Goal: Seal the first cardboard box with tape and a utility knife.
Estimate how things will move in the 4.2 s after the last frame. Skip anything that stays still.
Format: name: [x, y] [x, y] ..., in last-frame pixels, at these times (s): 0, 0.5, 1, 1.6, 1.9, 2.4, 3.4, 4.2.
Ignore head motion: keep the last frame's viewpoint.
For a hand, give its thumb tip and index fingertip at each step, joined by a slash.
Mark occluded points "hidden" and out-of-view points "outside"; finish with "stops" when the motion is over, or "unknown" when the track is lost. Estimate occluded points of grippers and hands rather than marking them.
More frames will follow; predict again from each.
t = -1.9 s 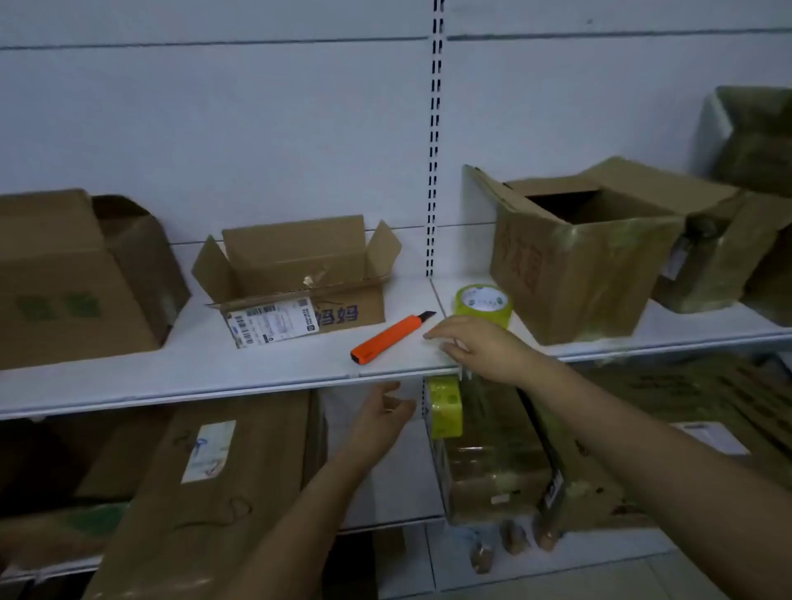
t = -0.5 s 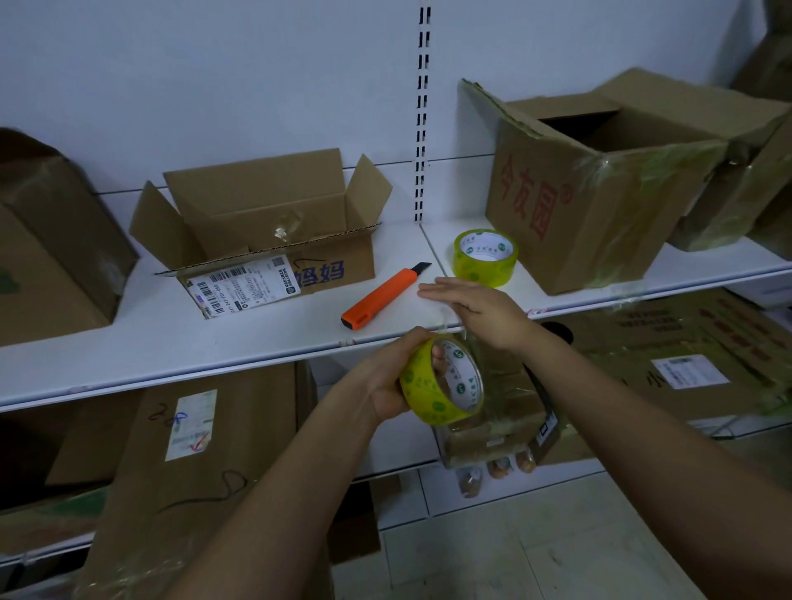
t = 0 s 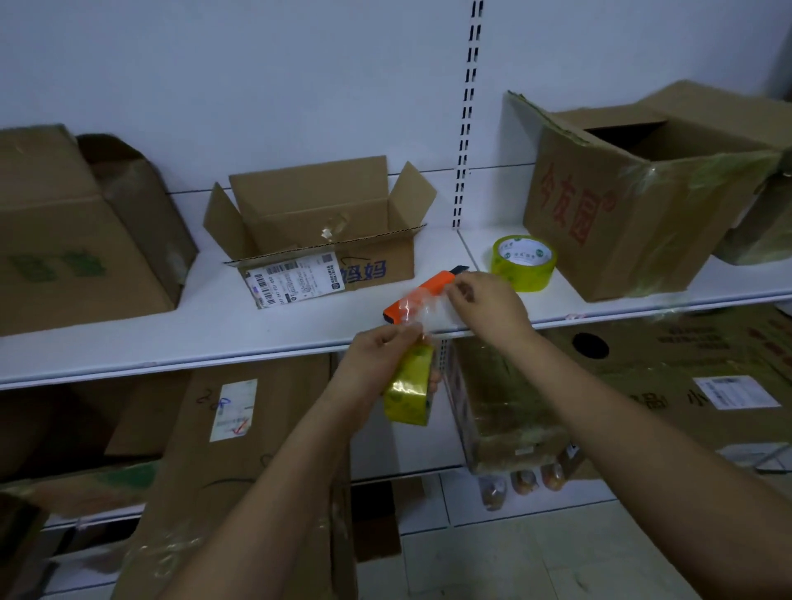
yellow tape roll: [410, 385] [365, 384] [283, 374] outside outside outside hidden hidden
orange utility knife: [423, 293] [446, 287] [364, 191] outside outside outside outside hidden
left hand: [420, 325]/[429, 340] [373, 339]/[384, 328] [266, 322]/[290, 320] outside outside outside unknown
right hand: [448, 286]/[454, 296] [429, 284]/[449, 296] [361, 224]/[372, 233] outside outside outside outside unknown

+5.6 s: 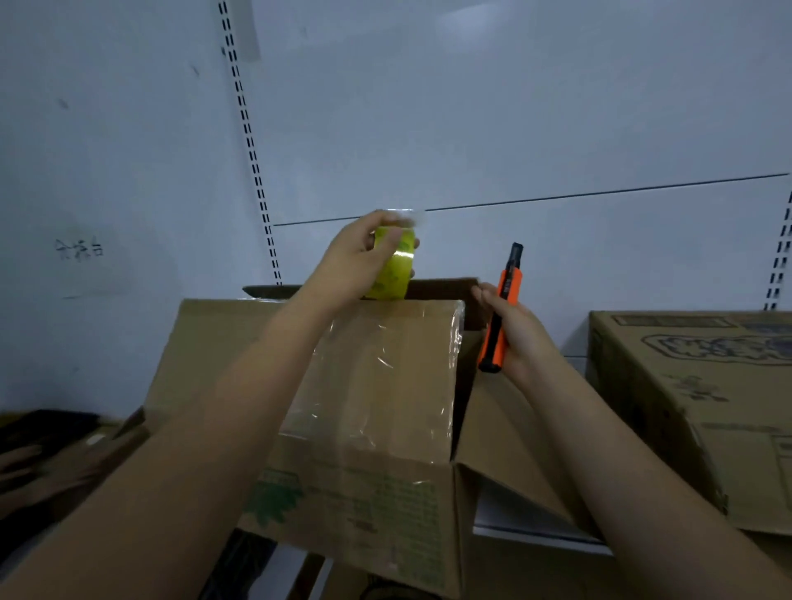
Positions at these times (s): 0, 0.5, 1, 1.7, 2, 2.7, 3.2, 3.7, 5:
yellow tape roll: [391, 262] [396, 279] [392, 257] [358, 363] [317, 396] [303, 376] [261, 379] [100, 359] [76, 332]
orange utility knife: [502, 309] [488, 291] [477, 293] [489, 310] [609, 401] [472, 406] [426, 388] [321, 381] [371, 352]
cardboard box with green leaf print: [346, 427] [345, 412] [352, 409] [326, 415] [312, 430] [307, 420] [323, 423] [349, 415] [324, 415]
left hand: [400, 229]/[413, 226] [397, 264]/[401, 239] [414, 287]/[398, 223] [361, 489]/[373, 316] [378, 524]/[345, 355] [364, 429]/[292, 336] [267, 369]/[258, 338] [99, 346]/[98, 323] [122, 332]/[84, 300]
right hand: [477, 295]/[475, 290] [468, 285]/[476, 270] [456, 290]/[461, 280] [469, 301]/[478, 294] [575, 396]/[564, 394] [440, 400]/[431, 393] [416, 417]/[418, 420] [312, 400]/[330, 403] [370, 359]/[374, 368]

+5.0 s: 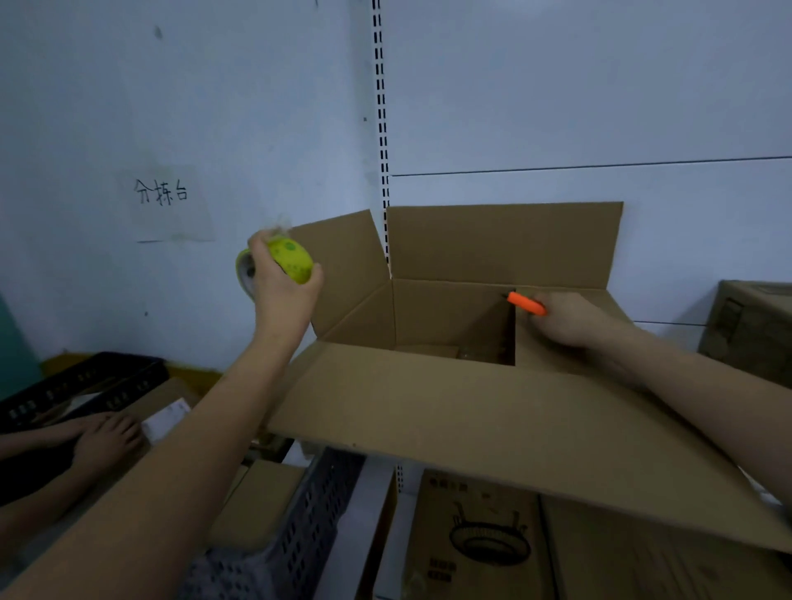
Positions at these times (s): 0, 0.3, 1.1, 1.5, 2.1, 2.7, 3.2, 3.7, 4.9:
yellow tape roll: [273, 265] [287, 275] [265, 304] [292, 300] [358, 308] [370, 308] [375, 265] [372, 153] [427, 222]
orange utility knife: [530, 304] [502, 266] [486, 240] [486, 239] [459, 262] [637, 325] [637, 393] [622, 248] hidden
cardboard box with green leaf print: [464, 365] [474, 362] [464, 358] [478, 362] [495, 366] [482, 377] [457, 393] [470, 357] [484, 346]
left hand: [314, 267]/[279, 233] [332, 268]/[294, 236] [304, 274]/[267, 269] [340, 291]/[313, 272] [404, 333]/[409, 291] [406, 326]/[413, 285] [405, 285]/[411, 246] [439, 170]/[444, 117] [468, 241]/[475, 213]
right hand: [530, 312]/[531, 321] [509, 273]/[495, 242] [510, 257]/[490, 221] [506, 252]/[484, 221] [451, 275]/[454, 267] [586, 330]/[595, 360] [620, 422]/[638, 398] [629, 254]/[651, 207] [616, 299]/[633, 307]

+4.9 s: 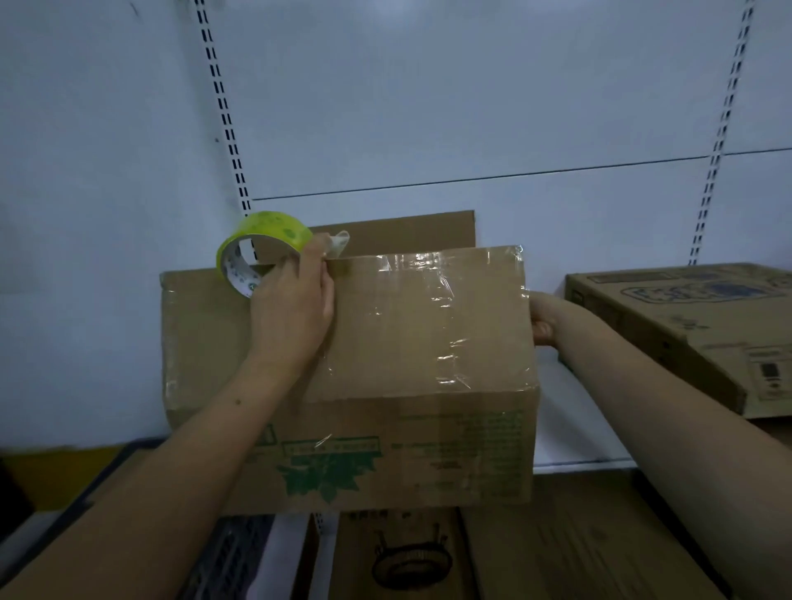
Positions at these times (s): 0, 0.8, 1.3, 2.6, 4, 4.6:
yellow tape roll: [265, 254] [314, 307] [319, 315] [420, 277] [450, 288] [450, 294]
orange utility knife: hidden [516, 319] [480, 211] [519, 304] [552, 382] [552, 382]
cardboard box with green leaf print: [353, 377] [371, 387] [376, 383] [413, 365] [432, 342] [432, 342]
left hand: [317, 269]/[317, 240] [350, 326]/[360, 301] [358, 330]/[366, 307] [443, 239]/[458, 247] [491, 264]/[499, 277] [480, 278]/[481, 263]
right hand: [475, 308]/[488, 315] [493, 311]/[491, 311] [474, 212]/[485, 190] [506, 296]/[519, 308] [508, 262]/[501, 259] [496, 297]/[496, 284]

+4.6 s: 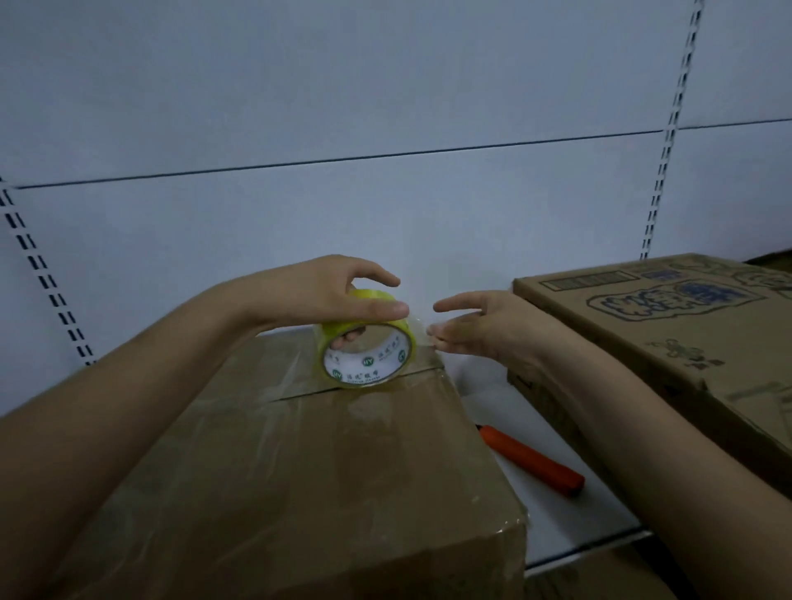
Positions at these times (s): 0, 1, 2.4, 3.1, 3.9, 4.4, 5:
yellow tape roll: [365, 339] [354, 346] [347, 349] [385, 335] [420, 324] [378, 332] [261, 377]
left hand: [410, 315]/[410, 282] [344, 354]/[332, 351] [332, 357]/[328, 336] [361, 331]/[371, 343] [399, 312]/[405, 322] [346, 318]/[390, 269] [253, 334]/[329, 344]
right hand: [436, 332]/[433, 309] [485, 360]/[476, 355] [405, 313]/[402, 306] [413, 333]/[412, 325] [459, 323]/[464, 326] [460, 326]/[460, 312] [397, 333]/[403, 322]

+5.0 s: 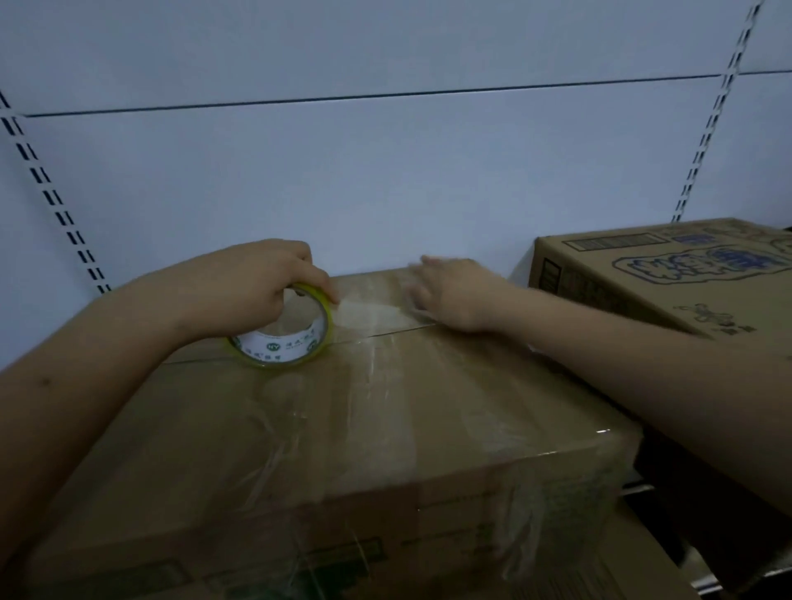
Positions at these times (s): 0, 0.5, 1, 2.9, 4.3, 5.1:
yellow tape roll: [280, 322] [298, 313] [181, 323] [100, 389] hidden hidden
left hand: [271, 279]/[347, 292] [283, 323]/[288, 313] [139, 311]/[150, 318] [105, 393]/[114, 386] [148, 315]/[155, 312] [611, 528]/[554, 374]
right hand: [414, 287]/[419, 276] [353, 315]/[365, 287] [329, 305]/[333, 290] [107, 358]/[117, 315] [299, 331]/[293, 307] [526, 409]/[539, 393]

